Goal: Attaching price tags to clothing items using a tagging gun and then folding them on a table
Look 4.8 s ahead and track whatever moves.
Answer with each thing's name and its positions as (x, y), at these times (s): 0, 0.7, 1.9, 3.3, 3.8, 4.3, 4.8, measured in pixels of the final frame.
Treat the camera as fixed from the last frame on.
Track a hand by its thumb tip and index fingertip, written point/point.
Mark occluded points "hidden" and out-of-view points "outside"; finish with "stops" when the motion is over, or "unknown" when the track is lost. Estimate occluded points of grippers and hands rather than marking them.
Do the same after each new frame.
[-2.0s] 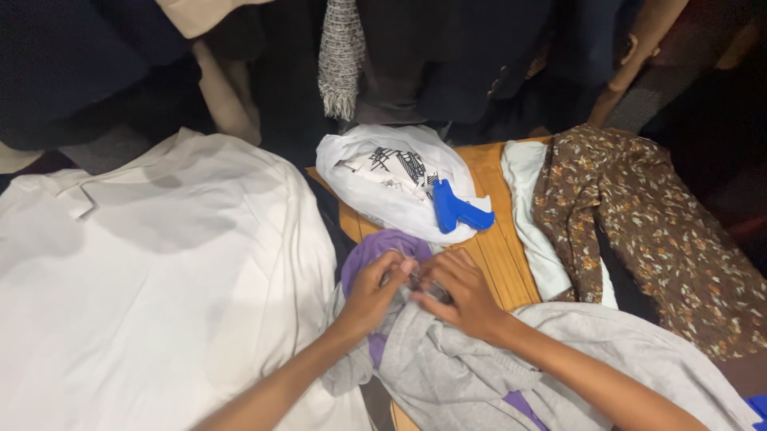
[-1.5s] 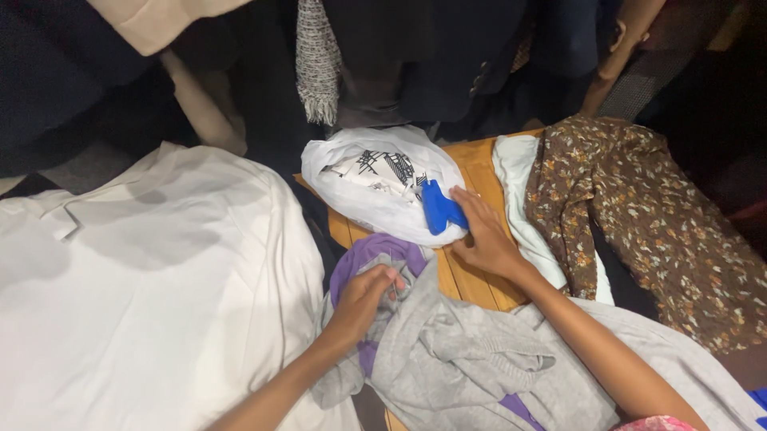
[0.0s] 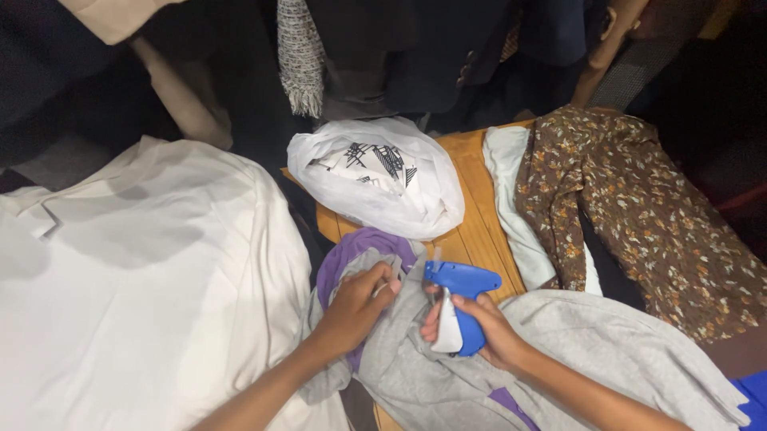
blue tagging gun: (459, 299) (449, 299) (453, 284) (456, 294) (457, 294) (458, 294) (451, 302)
black and white striped price tag: hidden hidden (421, 279) (420, 294) (422, 293) (423, 297) (417, 311)
left hand: (398, 282)/(387, 294) (412, 295)/(407, 306) (386, 299)/(389, 310) (390, 285)/(399, 262) (392, 286)/(401, 266) (394, 288)/(403, 268) (402, 303)/(410, 286)
right hand: (452, 296)/(427, 296) (438, 296)/(421, 299) (433, 280)/(424, 281) (451, 293)/(431, 295) (450, 292)/(433, 295) (447, 292)/(434, 291) (437, 305)/(428, 302)

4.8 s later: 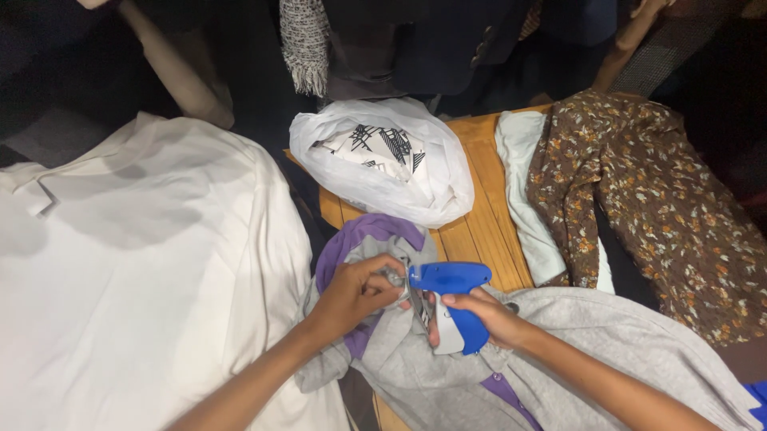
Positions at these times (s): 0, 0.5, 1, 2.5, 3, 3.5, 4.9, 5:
blue tagging gun: (454, 297) (451, 299) (447, 302) (451, 289) (444, 291) (444, 295) (441, 287) (436, 275)
left hand: (403, 297)/(412, 280) (408, 305)/(410, 291) (411, 301)/(406, 293) (405, 293)/(399, 282) (402, 288)/(389, 291) (397, 290)/(385, 292) (388, 275)/(376, 284) (389, 274)/(375, 286)
right hand: (440, 299)/(431, 295) (435, 302)/(429, 303) (434, 300)/(442, 335) (441, 284)/(440, 290) (437, 298)/(425, 308) (440, 303)/(448, 327) (462, 289)/(457, 272) (460, 276)/(457, 264)

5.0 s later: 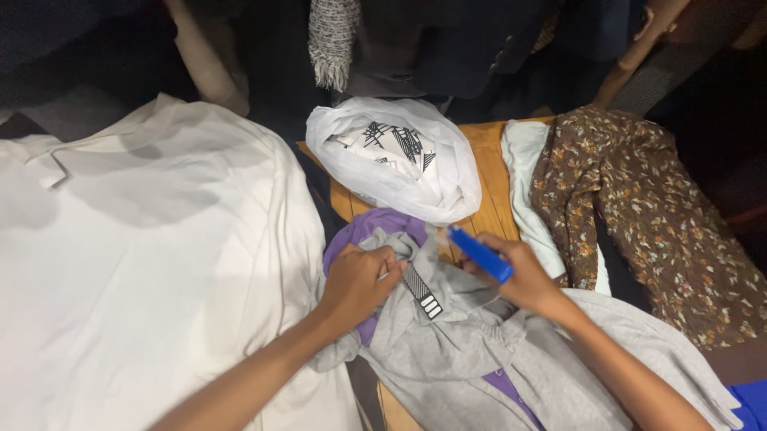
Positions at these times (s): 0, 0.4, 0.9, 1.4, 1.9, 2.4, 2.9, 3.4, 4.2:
blue tagging gun: (482, 256) (501, 160) (452, 179) (456, 186) stops
grey cardigan with purple trim: (467, 353) (465, 346) (460, 339) (464, 340) (461, 343) (460, 345) (453, 327) (444, 315) (454, 310)
black and white striped price tag: (421, 291) (422, 291) (418, 291) (427, 290) (423, 289) (423, 289) (437, 277) (404, 246) hidden
left hand: (403, 267)/(389, 278) (403, 266)/(387, 279) (397, 264)/(390, 274) (400, 266)/(398, 270) (387, 257)/(391, 250) (358, 267)/(334, 252) (341, 231)/(327, 213) (325, 215)/(301, 198) (411, 263)/(372, 195)
right hand: (471, 273)/(469, 262) (471, 175)/(474, 166) (453, 199)/(461, 175) (443, 206)/(438, 183) (431, 259)/(407, 252) (429, 258)/(453, 259) (432, 221)/(428, 220) (461, 187)/(459, 186) (434, 235)/(458, 181)

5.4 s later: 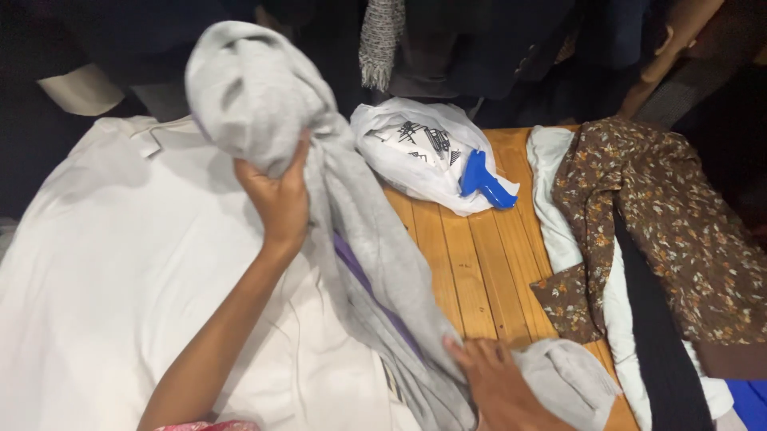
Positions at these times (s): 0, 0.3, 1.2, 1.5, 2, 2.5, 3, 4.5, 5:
grey cardigan with purple trim: (354, 227) (369, 240) (184, 328) (133, 310) (147, 271) (169, 259) (110, 202) (190, 213) (220, 217)
left hand: (306, 136)/(262, 122) (340, 153)/(304, 123) (80, 235)/(147, 230) (42, 193)/(94, 191) (63, 195)/(114, 174) outside/(15, 167) outside (82, 160)/(70, 111) (70, 148)/(47, 127)
right hand: outside/(456, 330) (467, 400)/(462, 305) (393, 255)/(372, 276) (290, 271)/(228, 282) (230, 225)/(197, 234) (262, 197)/(257, 196) (282, 72)/(287, 54) (280, 138)/(256, 101) (333, 132)/(313, 125)

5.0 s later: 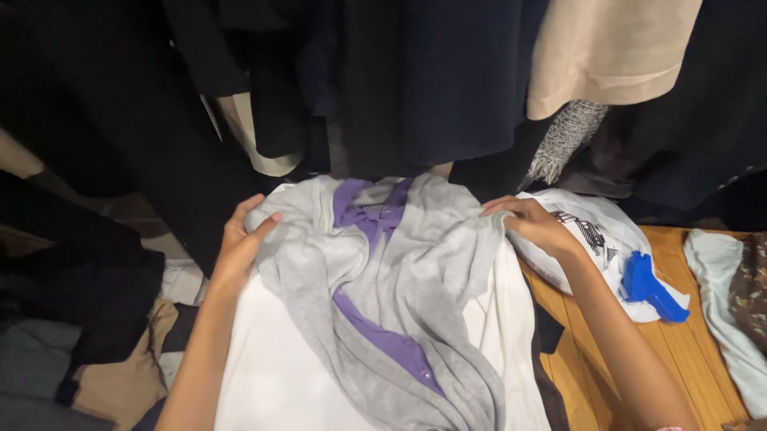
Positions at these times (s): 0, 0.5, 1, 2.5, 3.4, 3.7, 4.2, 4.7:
grey cardigan with purple trim: (389, 293) (387, 294) (378, 287) (389, 334) (392, 407) (395, 402) (384, 411) (386, 387)
black and white striped price tag: (372, 208) (368, 209) hidden (362, 210) (365, 251) (366, 268) (359, 243) (359, 230)
left hand: (277, 214)/(257, 191) (283, 238)/(257, 207) (240, 187)/(237, 178) (274, 364)/(295, 366) outside outside outside outside
right hand: (507, 222)/(484, 211) (448, 200)/(455, 188) (453, 167)/(446, 161) (493, 330)/(476, 330) (582, 424)/(540, 418) outside outside outside

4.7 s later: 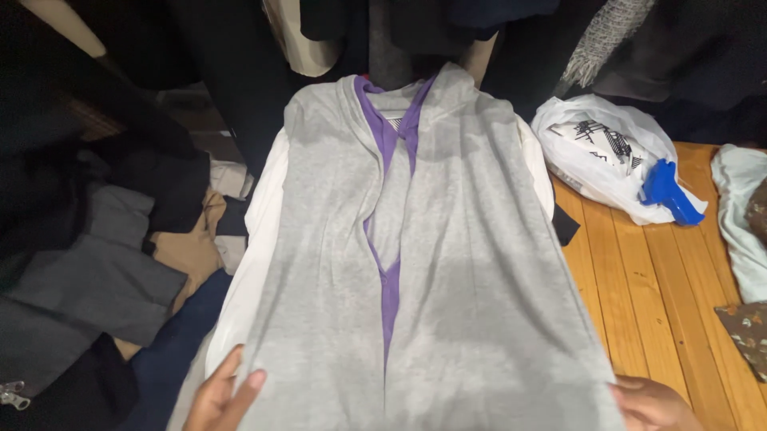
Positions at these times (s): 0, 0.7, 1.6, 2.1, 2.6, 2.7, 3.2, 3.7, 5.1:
grey cardigan with purple trim: (413, 263) (405, 266) (405, 243) (401, 224) (408, 225) (408, 222) (412, 219) (410, 219) (409, 228)
left hand: (260, 376)/(245, 349) (265, 330)/(265, 305) (295, 199)/(288, 184) (294, 159)/(302, 177) (273, 162)/(272, 176) (278, 152)/(279, 162) (302, 77)/(310, 86) (301, 108)/(285, 110) (406, 302)/(394, 286)
right hand: (606, 399)/(590, 387) (552, 317)/(554, 334) (497, 171)/(511, 164) (507, 140)/(512, 142) (536, 141)/(532, 136) (532, 131)/(529, 131) (554, 95)/(556, 89) (532, 112)/(546, 105) (417, 126)/(417, 129)

